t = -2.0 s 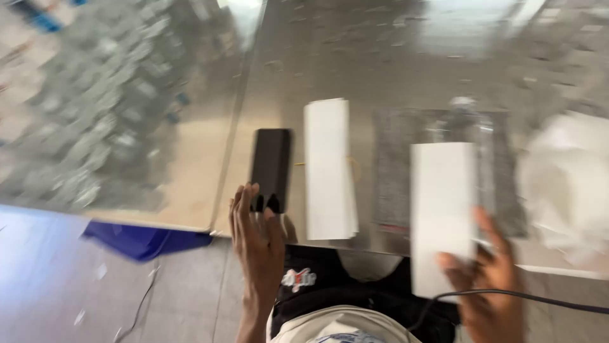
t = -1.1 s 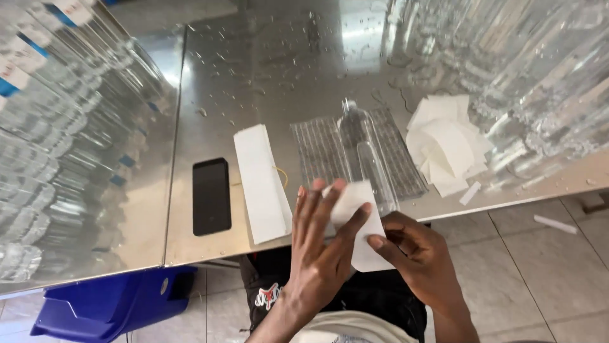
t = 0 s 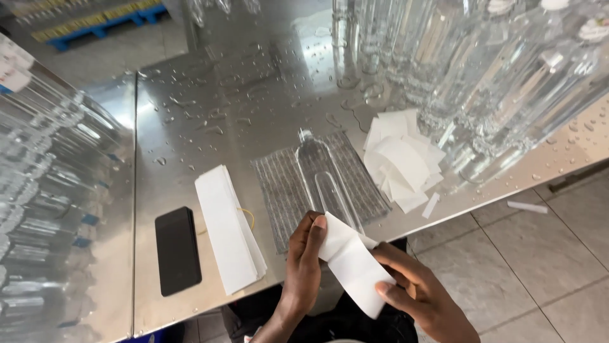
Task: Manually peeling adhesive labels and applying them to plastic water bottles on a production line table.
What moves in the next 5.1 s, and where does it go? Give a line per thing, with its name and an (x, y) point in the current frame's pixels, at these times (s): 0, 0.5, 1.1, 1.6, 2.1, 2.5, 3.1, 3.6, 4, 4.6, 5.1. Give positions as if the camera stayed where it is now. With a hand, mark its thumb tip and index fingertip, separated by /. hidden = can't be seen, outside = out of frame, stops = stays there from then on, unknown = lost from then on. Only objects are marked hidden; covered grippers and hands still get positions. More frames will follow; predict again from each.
white and blue adhesive label: (360, 272) (408, 275) (465, 242) (387, 246) (330, 227) (416, 238) (440, 230) (426, 206) (432, 204) (432, 207) (556, 196)
short white backing paper: (335, 236) (349, 192) (391, 126) hidden hidden hidden hidden hidden hidden hidden hidden
long white backing paper: hidden hidden hidden hidden hidden hidden hidden (376, 200) (366, 192) (382, 200) (393, 125)
left hand: (322, 221)/(329, 240) (331, 171)/(339, 175) (373, 124)/(375, 116) (338, 279)/(345, 246) (330, 280)/(329, 255) (367, 266)/(378, 255) (389, 242)/(394, 232) (340, 208)/(355, 209) (317, 204)/(332, 200) (370, 197)/(385, 212) (388, 116)/(373, 103)
right hand: (382, 283)/(368, 250) (433, 285)/(419, 254) (488, 236)/(488, 225) (427, 235)/(424, 223) (387, 246)/(379, 220) (410, 263)/(404, 239) (426, 253)/(427, 245) (530, 256)/(440, 187) (445, 213)/(450, 191) (450, 213)/(449, 195) (532, 204)/(587, 188)

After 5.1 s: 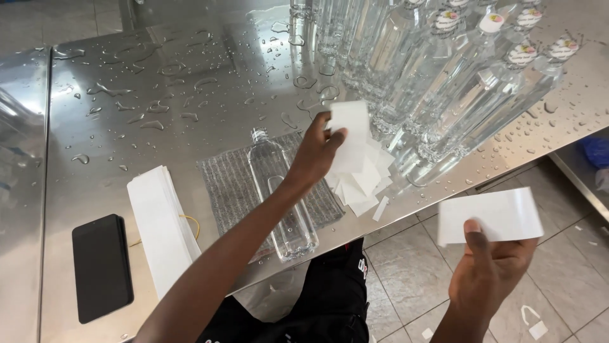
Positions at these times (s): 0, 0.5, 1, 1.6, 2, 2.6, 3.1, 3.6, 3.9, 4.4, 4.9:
clear plastic water bottle: (282, 197) (282, 197) (282, 197) (282, 197) (282, 197) (282, 197) (282, 197) (284, 197) (269, 181) (268, 208) (266, 196)
white and blue adhesive label: (490, 217) (353, 203) (256, 201) (284, 176) (285, 176) (287, 177) (288, 177) (274, 164) (272, 173) (274, 220) (269, 212)
long white backing paper: (348, 136) (357, 145) stops
left hand: (344, 131)/(330, 115) (350, 255)/(350, 209) (244, 223)/(243, 198) (251, 191)/(256, 193) (253, 190)/(253, 194) (256, 190)/(250, 195) (257, 189)/(252, 192) (252, 177)/(264, 188) (241, 182)/(226, 151) (240, 232)/(225, 198) (283, 228)/(251, 198)
right hand: (471, 224)/(514, 210) (357, 241)/(355, 221) (313, 232)/(293, 217) (308, 171)/(312, 171) (305, 168)/(317, 162) (306, 165)/(317, 158) (306, 166)/(312, 165) (291, 157)/(292, 164) (297, 161)/(299, 157) (299, 187)/(302, 197) (272, 237)/(297, 195)

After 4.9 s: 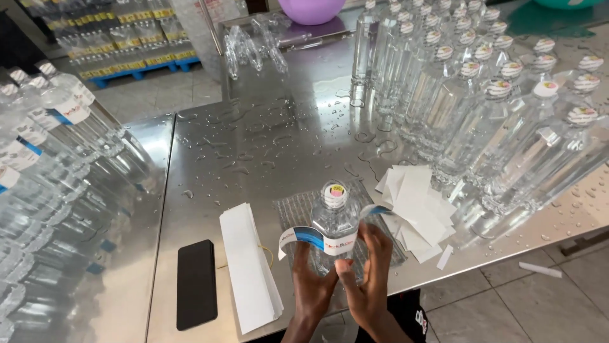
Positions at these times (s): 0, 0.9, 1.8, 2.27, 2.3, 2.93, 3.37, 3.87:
clear plastic water bottle: (335, 229) (341, 231) (343, 289) (328, 310) (328, 308) (334, 303) (341, 258) (161, 170)
white and blue adhesive label: (337, 243) (329, 251) (312, 266) (334, 291) (335, 291) (334, 288) (238, 220) (161, 166)
left hand: (349, 260)/(320, 231) (343, 268)/(315, 224) (354, 330)/(305, 271) (323, 337)/(326, 293) (319, 340)/(328, 295) (340, 333)/(350, 277) (287, 334)/(271, 225) (127, 324)/(87, 320)
right hand: (341, 264)/(364, 228) (329, 259)/(339, 196) (340, 294)/(348, 267) (334, 298)/(339, 267) (335, 297)/(339, 267) (341, 294)/(342, 261) (331, 291)/(328, 243) (147, 203)/(152, 182)

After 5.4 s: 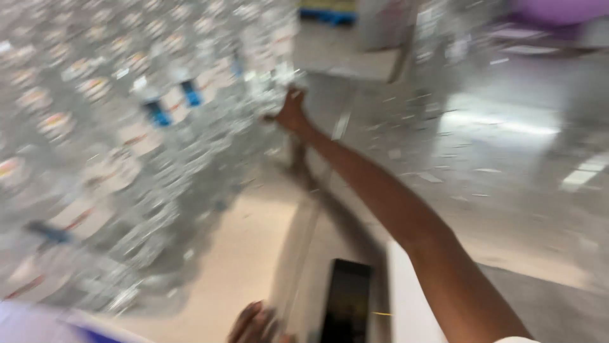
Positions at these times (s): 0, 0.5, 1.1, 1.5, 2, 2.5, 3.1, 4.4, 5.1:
right hand: (259, 117)/(293, 85) outside outside outside (551, 337)/(574, 312) outside outside outside outside

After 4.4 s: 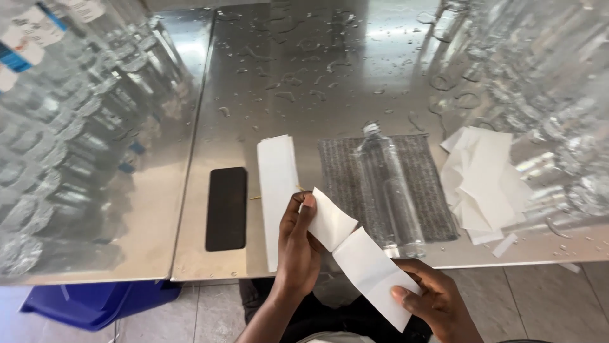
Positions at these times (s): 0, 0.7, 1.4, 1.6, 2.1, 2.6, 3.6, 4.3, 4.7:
white and blue adhesive label: (373, 274) (593, 294) (542, 280) (518, 281) (496, 234) (510, 245) (592, 262) outside (429, 182)
short white backing paper: (331, 219) (497, 155) (499, 159) (499, 159) (499, 159) (499, 159) (499, 159) hidden hidden
long white backing paper: hidden hidden hidden hidden (411, 202) (417, 210) (467, 196) (486, 159) (486, 159)
left hand: (310, 199)/(313, 208) (528, 159)/(531, 144) (515, 332)/(521, 298) (472, 307)/(483, 292) (376, 204)/(390, 207) (375, 204)/(391, 201) (476, 179)/(485, 174) (480, 160)/(476, 127) (416, 229)/(406, 193)
right hand: (395, 292)/(380, 268) outside (515, 299)/(501, 269) (481, 290)/(464, 274) (552, 268)/(514, 206) (525, 260)/(541, 226) outside outside (405, 246)/(413, 213)

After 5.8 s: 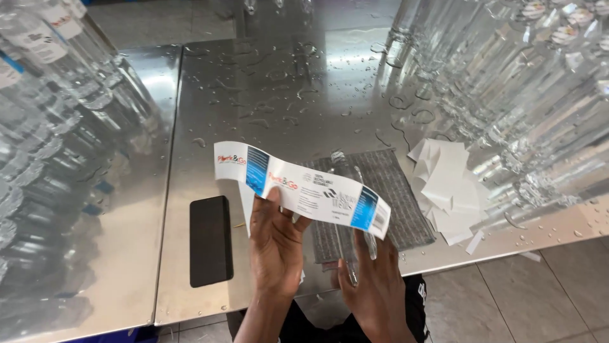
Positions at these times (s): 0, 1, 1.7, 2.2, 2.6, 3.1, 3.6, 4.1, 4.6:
clear plastic water bottle: (354, 219) (360, 233) (360, 233) (360, 233) (360, 233) (364, 218) (369, 195) (367, 198) (375, 195)
white and blue adhesive label: (303, 191) (379, 203) (366, 196) (367, 202) (365, 202) (372, 192) (376, 204) (370, 210) (369, 212)
left hand: (273, 198)/(266, 170) (339, 208)/(330, 199) (329, 198)/(327, 201) (326, 205)/(326, 216) (328, 200)/(318, 207) (342, 186)/(333, 177) (352, 192)/(334, 172) (380, 230)/(312, 186) (378, 229)/(355, 196)
right hand: (342, 262)/(359, 227) (411, 209)/(407, 196) (385, 190)/(393, 192) (389, 198)/(397, 195) (387, 200)/(390, 202) (389, 200)/(390, 194) (402, 192)/(411, 198) (385, 240)/(408, 206) (372, 220)/(395, 160)

